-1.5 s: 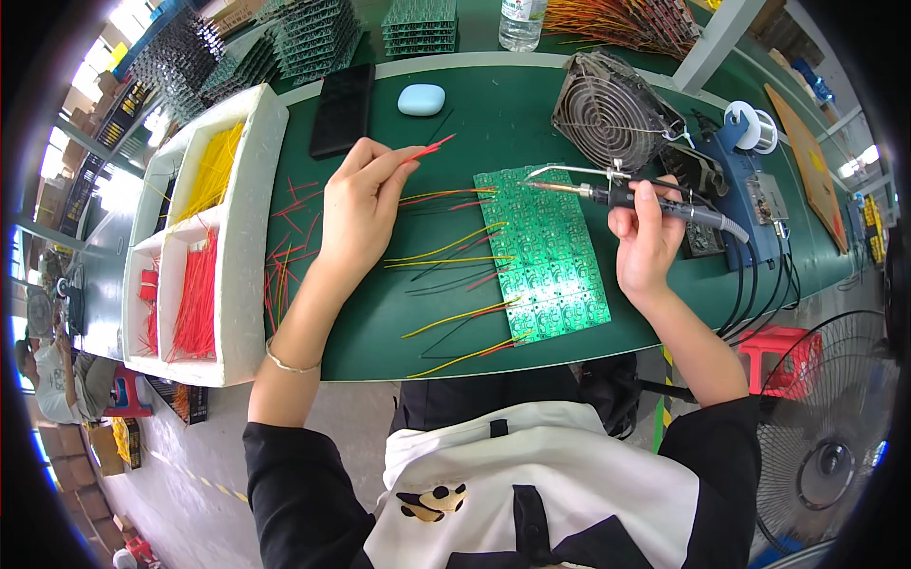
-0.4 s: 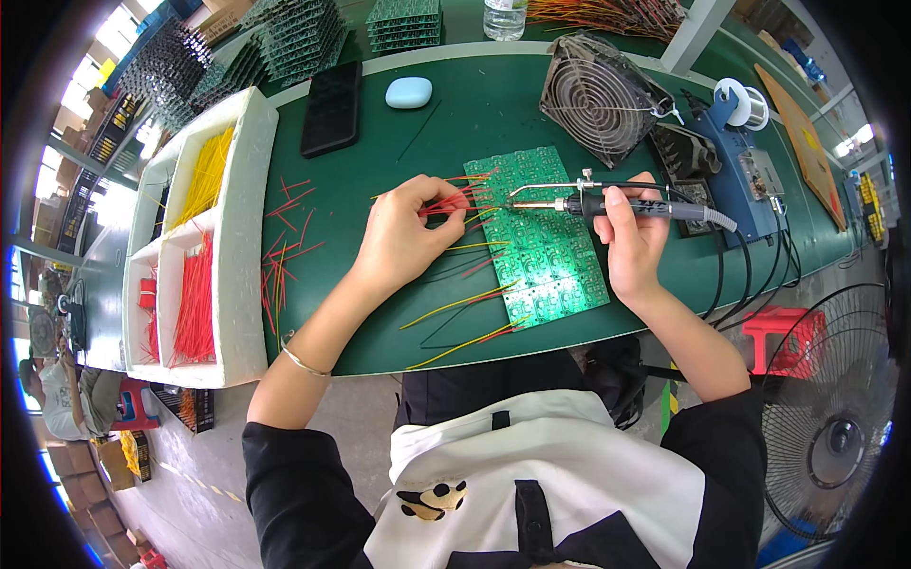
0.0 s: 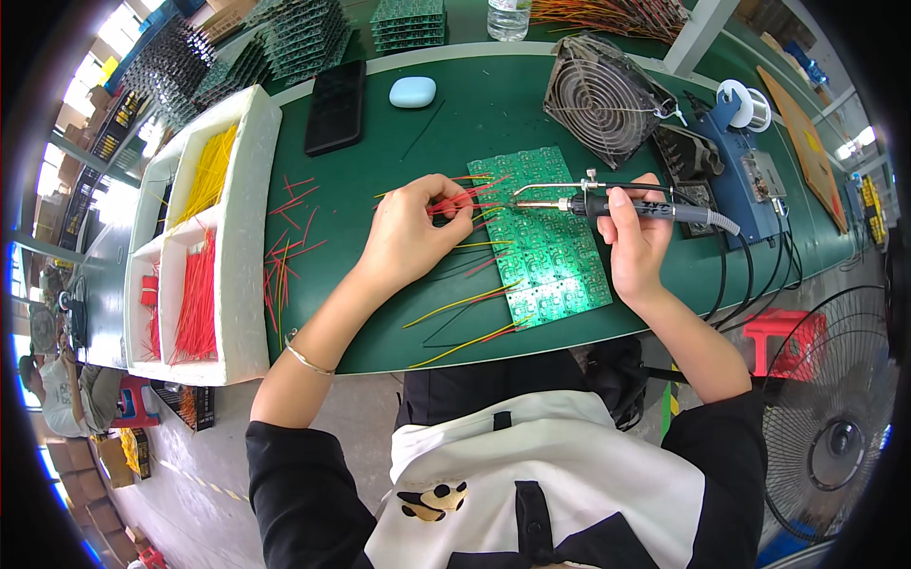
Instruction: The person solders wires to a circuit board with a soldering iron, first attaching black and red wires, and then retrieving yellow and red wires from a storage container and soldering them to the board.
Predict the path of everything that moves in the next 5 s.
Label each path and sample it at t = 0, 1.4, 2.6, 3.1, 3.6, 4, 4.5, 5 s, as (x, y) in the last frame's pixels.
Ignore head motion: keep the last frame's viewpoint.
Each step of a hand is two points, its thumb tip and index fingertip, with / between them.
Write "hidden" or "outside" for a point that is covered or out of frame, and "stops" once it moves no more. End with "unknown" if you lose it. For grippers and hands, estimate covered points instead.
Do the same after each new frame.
soldering iron with solder feeder: (618, 208) (615, 207) (641, 229) (634, 255) stops
bunch of long red wires: (453, 203) (456, 202) (443, 167) (458, 226) (455, 229) (456, 233) stops
left hand: (464, 217)/(458, 210) (466, 207)/(461, 202) (439, 185)/(436, 180) (468, 236)/(469, 229) (470, 238)/(468, 234) (470, 243)/(468, 235) (468, 242)/(464, 238) (467, 250)/(461, 246)
right hand: (612, 192)/(618, 201) (608, 191)/(615, 202) (638, 211)/(638, 219) (640, 237)/(637, 244) (632, 239)/(635, 252) stops

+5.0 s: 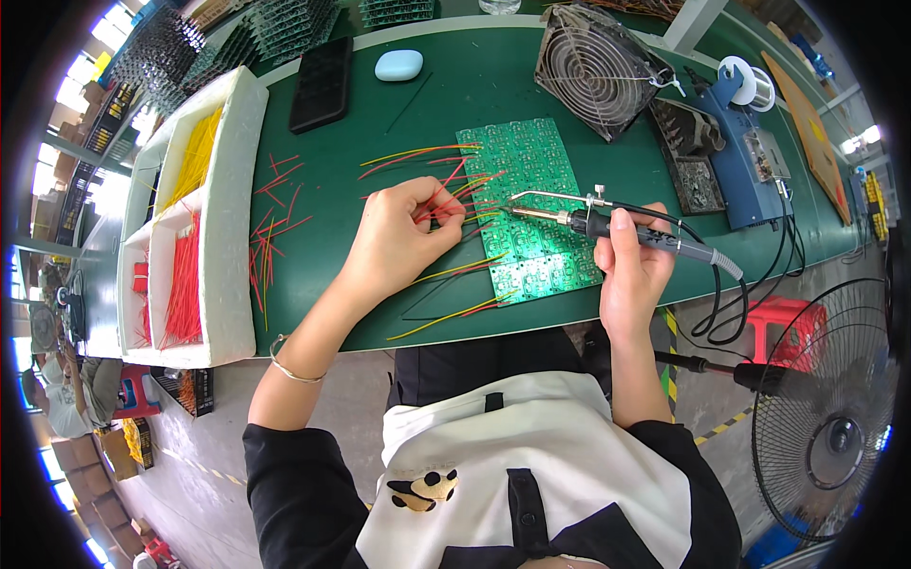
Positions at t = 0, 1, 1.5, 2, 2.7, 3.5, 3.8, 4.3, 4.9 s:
soldering iron with solder feeder: (622, 228) (623, 225) (617, 226) (616, 224) (630, 226) (637, 262) (635, 263) stops
bunch of long red wires: (441, 209) (441, 207) (441, 207) (441, 206) (436, 203) (440, 246) stops
left hand: (454, 223)/(448, 219) (455, 218)/(452, 215) (458, 215)/(453, 215) (460, 214)/(454, 213) (452, 205)/(450, 207) (446, 254)/(446, 244) (439, 254)/(448, 245) stops

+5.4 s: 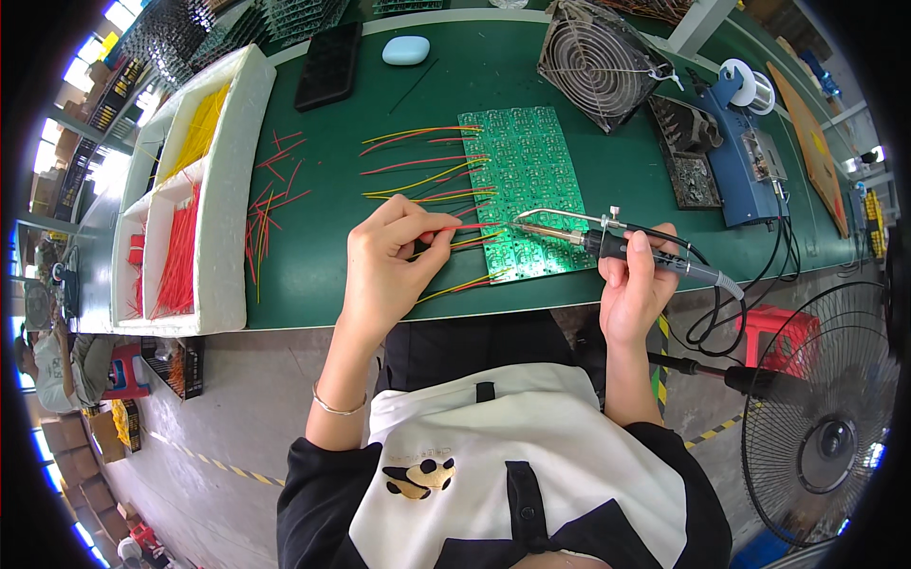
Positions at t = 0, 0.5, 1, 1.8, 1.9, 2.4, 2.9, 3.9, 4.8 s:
soldering iron with solder feeder: (623, 248) (617, 245) (625, 244) (619, 244) (619, 243) (626, 241) (641, 248) (631, 270) (629, 271)
bunch of long red wires: (444, 229) (446, 228) (446, 228) (447, 229) (447, 229) (444, 225) (324, 251) (463, 267) (465, 268)
left hand: (441, 236)/(452, 221) (441, 232)/(451, 219) (442, 233)/(452, 220) (443, 234)/(453, 221) (443, 235)/(453, 222) (445, 230)/(452, 217) (320, 266)/(323, 254) (453, 270)/(465, 258) (454, 272)/(468, 259)
right hand: (636, 236)/(631, 243) (629, 232)/(625, 239) (644, 232)/(637, 237) (633, 231)/(626, 239) (635, 230)/(627, 239) (647, 228)/(635, 234) (666, 235)/(651, 241) (650, 252)/(643, 262) (646, 252)/(641, 265)

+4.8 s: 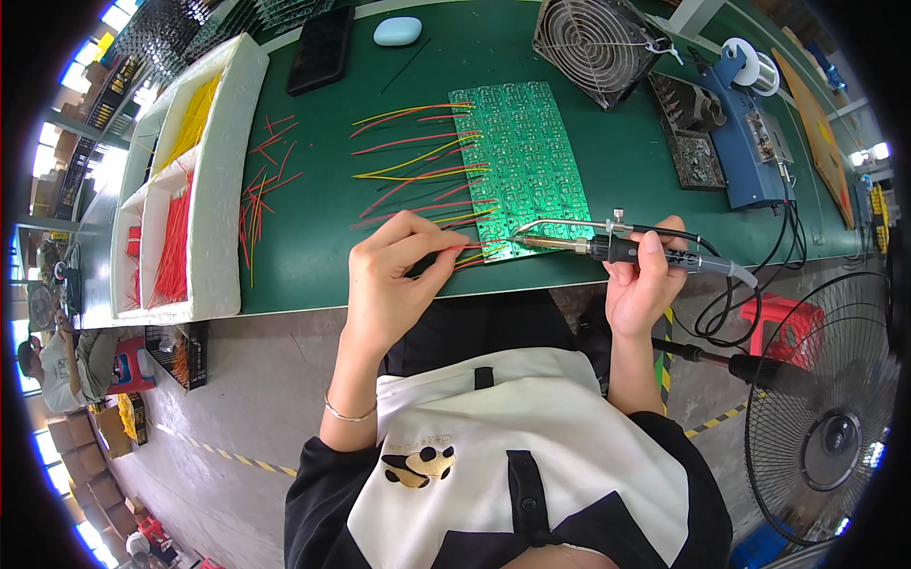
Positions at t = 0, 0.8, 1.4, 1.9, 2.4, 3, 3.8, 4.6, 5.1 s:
soldering iron with solder feeder: (629, 250) (626, 249) (637, 245) (631, 248) (627, 243) (636, 242) (639, 223) (627, 230) (639, 256)
left hand: (448, 251)/(461, 238) (448, 251)/(461, 238) (450, 252)/(460, 239) (449, 253)/(459, 240) (451, 251)/(461, 238) (451, 252)/(462, 238) (209, 211)/(211, 182) (451, 248)/(448, 243) (465, 253)/(475, 243)
right hand: (648, 231)/(642, 245) (643, 228)/(638, 243) (659, 223)/(654, 246) (650, 226)/(644, 244) (646, 221)/(642, 238) (656, 220)/(650, 238) (667, 207)/(650, 218) (635, 227)/(641, 218) (670, 252)/(640, 245)

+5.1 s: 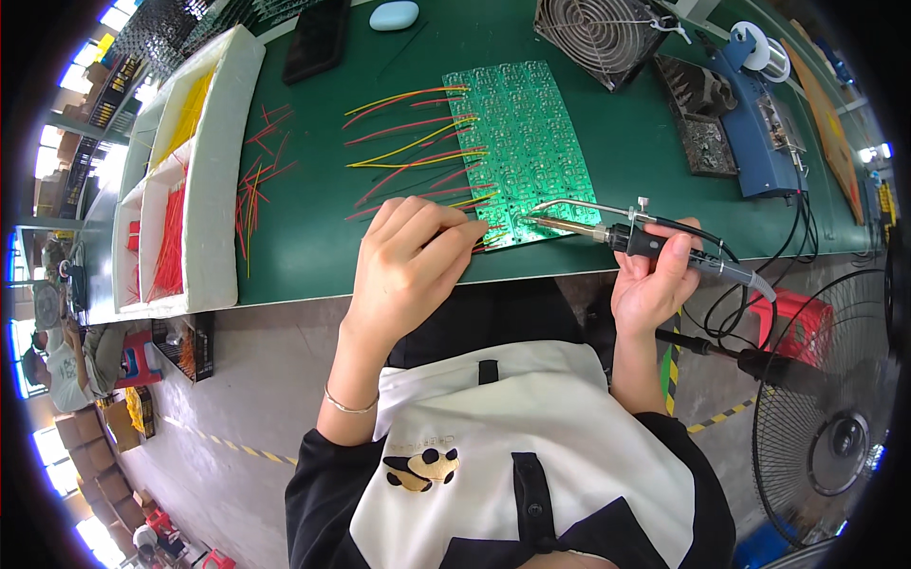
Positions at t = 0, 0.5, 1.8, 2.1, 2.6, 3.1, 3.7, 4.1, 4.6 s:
soldering iron with solder feeder: (649, 245) (635, 248) (666, 219) (659, 220) (654, 225) (668, 211) (633, 80) (629, 93) (625, 101)
bunch of short red wires: (269, 127) (269, 127) (269, 127) (269, 127) (286, 122) (288, 115) (440, 71) (474, 93) (471, 95)
left hand: (466, 241)/(476, 230) (463, 249)/(481, 230) (99, 209)/(98, 203) (258, 205)/(261, 181) (269, 144)/(259, 112) (274, 126)/(270, 119) (421, 79)/(424, 73) (454, 108)/(461, 96) (452, 113)/(458, 102)
right hand: (682, 240)/(650, 233) (669, 238)/(638, 236) (706, 213)/(668, 210) (699, 218)/(667, 215) (684, 222)/(660, 215) (703, 202)/(677, 201) (617, 64)/(612, 70) (631, 77)/(618, 87) (623, 83)/(612, 93)

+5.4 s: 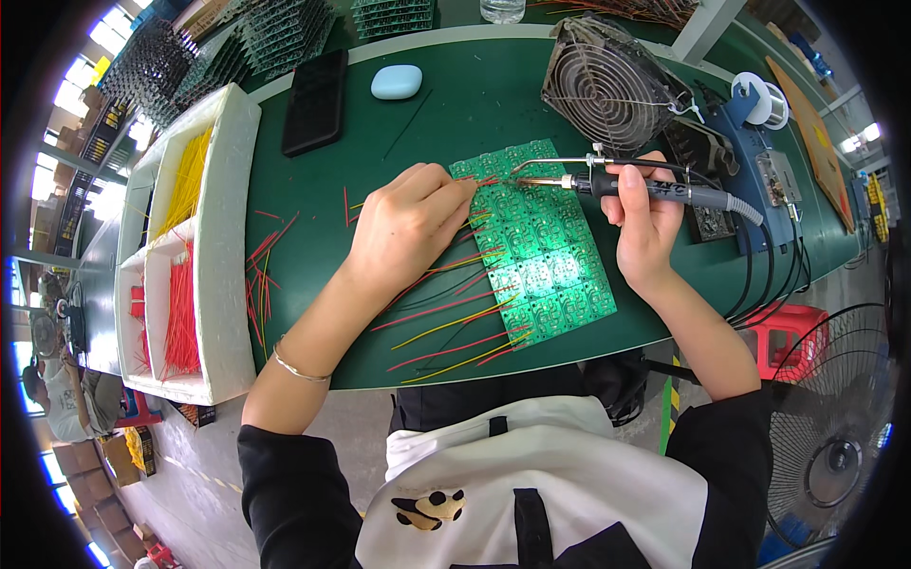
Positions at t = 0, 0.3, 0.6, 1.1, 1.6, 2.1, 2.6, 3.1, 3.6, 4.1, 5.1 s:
soldering iron with solder feeder: (626, 186) (640, 190) (640, 208) (630, 208) (628, 208) (627, 209) (625, 208) (634, 209) (649, 256) (640, 270) (636, 268)
bunch of short red wires: (484, 182) (484, 183) (484, 183) (484, 184) (484, 184) (484, 184) (484, 183) (484, 182) (493, 216) (500, 224) (499, 227)
right hand: (627, 171)/(614, 179) (636, 185)/(640, 186) (635, 200)/(645, 204) (625, 198)/(633, 205) (620, 201)/(627, 202) (620, 203)/(630, 204) (617, 200)/(630, 206) (625, 200)/(633, 211) (646, 246)/(661, 254) (633, 259)/(652, 266) (624, 257)/(647, 268)

